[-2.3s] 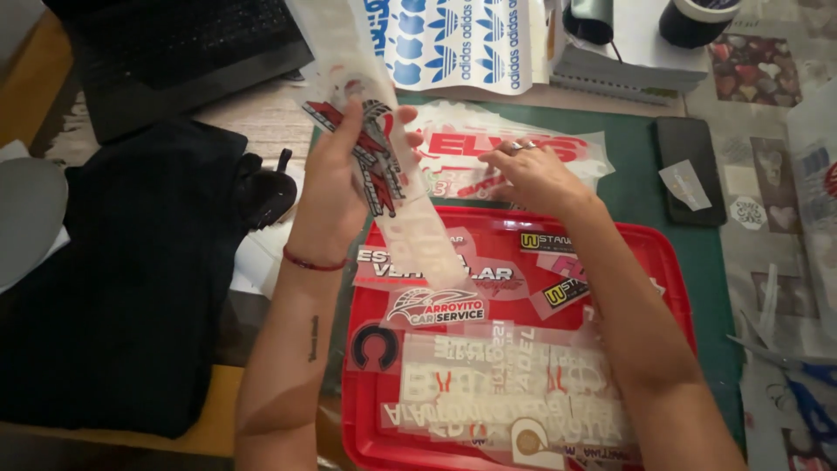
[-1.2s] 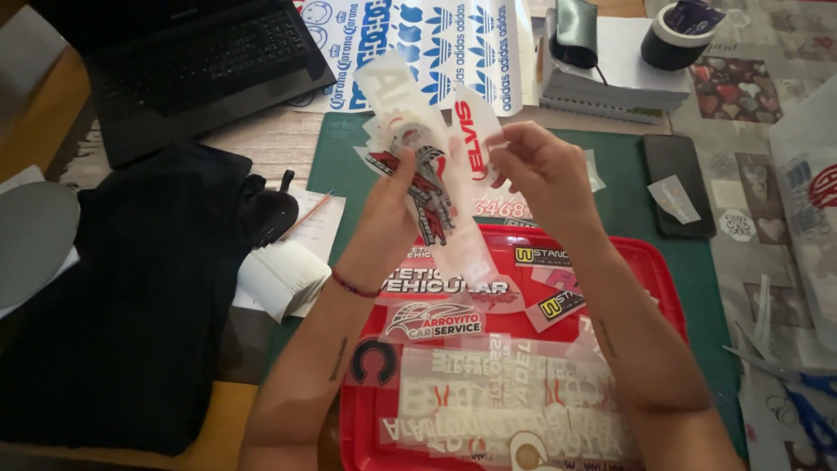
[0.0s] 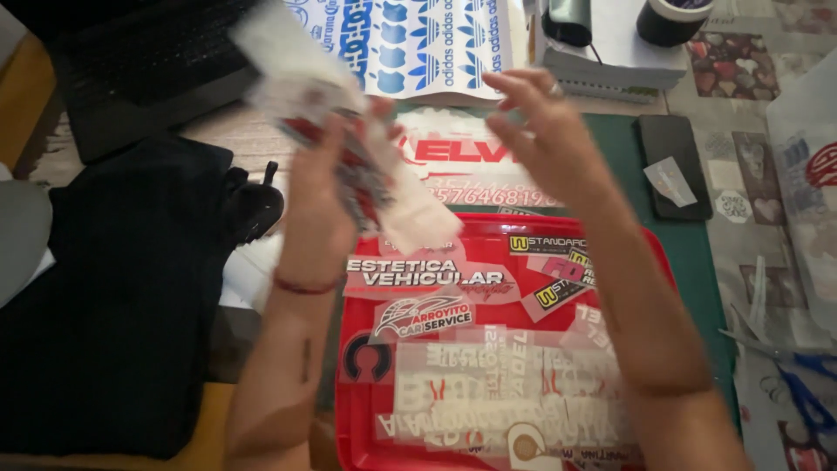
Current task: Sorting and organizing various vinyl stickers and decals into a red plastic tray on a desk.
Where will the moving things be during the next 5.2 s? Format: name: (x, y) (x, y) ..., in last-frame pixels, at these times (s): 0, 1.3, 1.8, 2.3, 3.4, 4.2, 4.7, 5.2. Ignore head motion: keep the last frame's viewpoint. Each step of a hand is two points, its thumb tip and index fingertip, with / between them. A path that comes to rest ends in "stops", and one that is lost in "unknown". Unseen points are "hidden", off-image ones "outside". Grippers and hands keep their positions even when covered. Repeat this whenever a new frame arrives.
bunch of assorted translucent decals: (347, 150) (239, 140) (251, 137) (320, 149) (215, 146) (212, 154) stops
large ELVIS decal with phone number: (477, 157) (486, 109) (514, 52) (443, 90) (336, 55) (371, 93) (353, 68) (333, 53)
left hand: (337, 118)/(367, 99) (209, 108)/(228, 62) (234, 106)/(267, 74) (328, 115)/(340, 102) (250, 137)/(227, 102) (233, 133)/(207, 103) (215, 128)/(200, 94) (214, 126)/(200, 99)
right hand: (490, 120)/(481, 81) (557, 104)/(546, 99) (586, 63)/(585, 59) (516, 104)/(509, 103) (501, 178)/(521, 136) (509, 167)/(523, 131) (517, 142)/(522, 139) (524, 125)/(515, 118)

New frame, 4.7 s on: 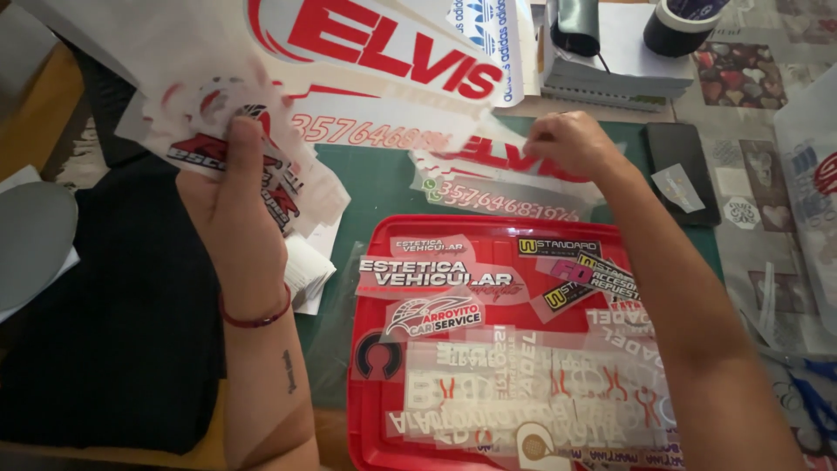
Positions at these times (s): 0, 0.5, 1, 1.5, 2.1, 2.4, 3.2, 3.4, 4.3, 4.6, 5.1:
bunch of assorted translucent decals: (242, 154) (240, 155) (239, 153) (235, 155) (241, 156) (238, 156) (239, 152) (241, 152) (260, 150) (168, 168) (184, 170)
large ELVIS decal with phone number: (386, 72) (369, 60) (379, 60) (367, 58) (375, 63) (369, 62) (362, 62) (365, 61) (404, 136) (318, 113) (303, 116)
large ELVIS decal with phone number: (510, 164) (500, 163) (499, 161) (497, 164) (500, 167) (490, 170) (495, 157) (500, 134) (430, 70) (345, 53) (287, 37)
large ELVIS decal with phone number: hidden hidden hidden hidden hidden hidden hidden (501, 177) (501, 177) (501, 177) (503, 156)
left hand: (252, 128)/(235, 99) (251, 126)/(234, 103) (254, 130)/(238, 103) (250, 128)/(234, 101) (255, 132)/(232, 99) (250, 130)/(236, 101) (252, 131)/(245, 104) (253, 135)/(247, 107) (267, 122)/(253, 101) (155, 145)/(102, 109) (184, 146)/(92, 99)
right hand: (524, 151)/(528, 148) (531, 135)/(522, 129) (527, 140)/(532, 137) (521, 150)/(517, 135) (519, 151)/(518, 142) (473, 168)/(498, 137) (485, 132)/(490, 124) (516, 103)/(514, 109) (482, 125)/(462, 125) (498, 77)/(485, 64) (483, 159)/(506, 134)

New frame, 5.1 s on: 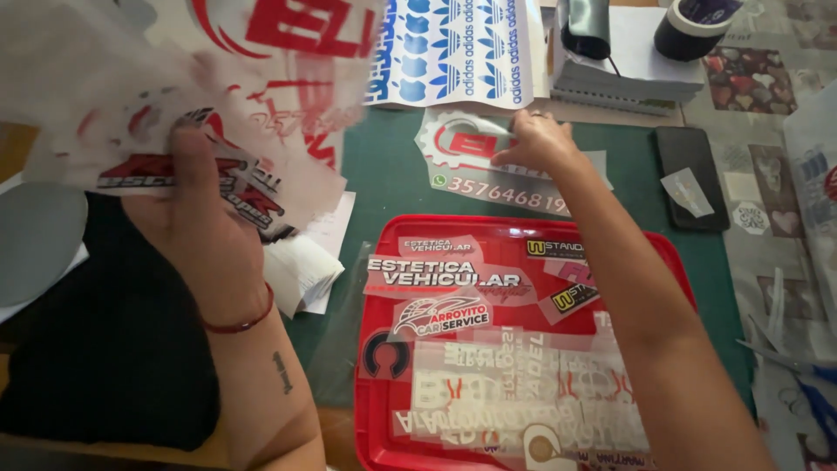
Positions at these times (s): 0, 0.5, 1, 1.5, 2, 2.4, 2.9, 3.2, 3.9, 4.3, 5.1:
bunch of assorted translucent decals: (196, 170) (229, 159) (324, 154) (338, 152) (262, 150) (297, 146) (266, 140) (327, 140) (396, 161) stops
large ELVIS decal with phone number: (314, 118) (352, 153) (401, 205) (428, 182) (416, 134) (442, 145) (503, 122) (519, 135) (525, 140) (525, 146) (544, 143)
large ELVIS decal with phone number: (301, 39) (400, 96) (459, 174) (496, 150) (589, 76) hidden hidden hidden hidden hidden hidden
large ELVIS decal with phone number: (510, 160) (551, 85) (458, 45) (521, 41) (644, 87) hidden hidden hidden hidden hidden hidden
left hand: (197, 146)/(108, 99) (241, 142)/(183, 83) (349, 140)/(353, 134) (362, 152)/(368, 151) (269, 145)/(266, 79) (302, 129)/(315, 75) (259, 116)/(265, 65) (331, 118)/(356, 89) (403, 146)/(411, 145) (404, 141)/(411, 140) (399, 144)/(413, 134)
right hand: (489, 163)/(512, 138) (555, 77)/(576, 67) (495, 115)/(513, 113) (530, 79)/(533, 88) (686, 28)/(691, 30) (525, 116)/(522, 103) (529, 68)/(536, 71) (524, 105)/(519, 108) (521, 130)/(513, 104) (517, 129)/(520, 108) (535, 119)/(539, 105)

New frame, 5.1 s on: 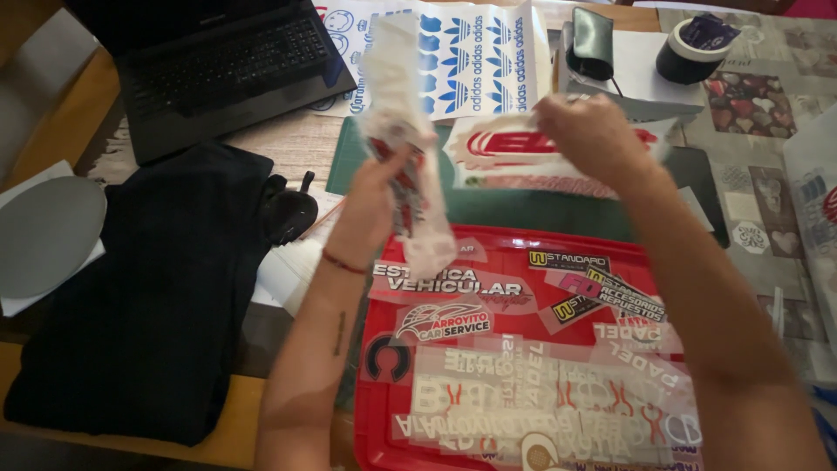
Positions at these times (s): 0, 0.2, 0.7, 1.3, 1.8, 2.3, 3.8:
bunch of assorted translucent decals: (403, 164) (348, 147) (325, 146) (380, 138) (453, 146) (515, 177) (557, 211)
large ELVIS decal with phone number: (549, 154) (545, 136) (506, 169) (517, 191) stops
left hand: (409, 150)/(422, 142) (342, 119)/(370, 108) (306, 111)/(332, 90) (372, 124)/(396, 100) (417, 143)/(424, 126) (391, 136)/(389, 115) (394, 322)/(410, 295)
right hand: (541, 132)/(544, 119) (557, 91)/(557, 79) (478, 121)/(486, 143) (420, 135)/(416, 136) (480, 146)/(486, 147) (538, 172)/(519, 162) (658, 208)/(673, 217)

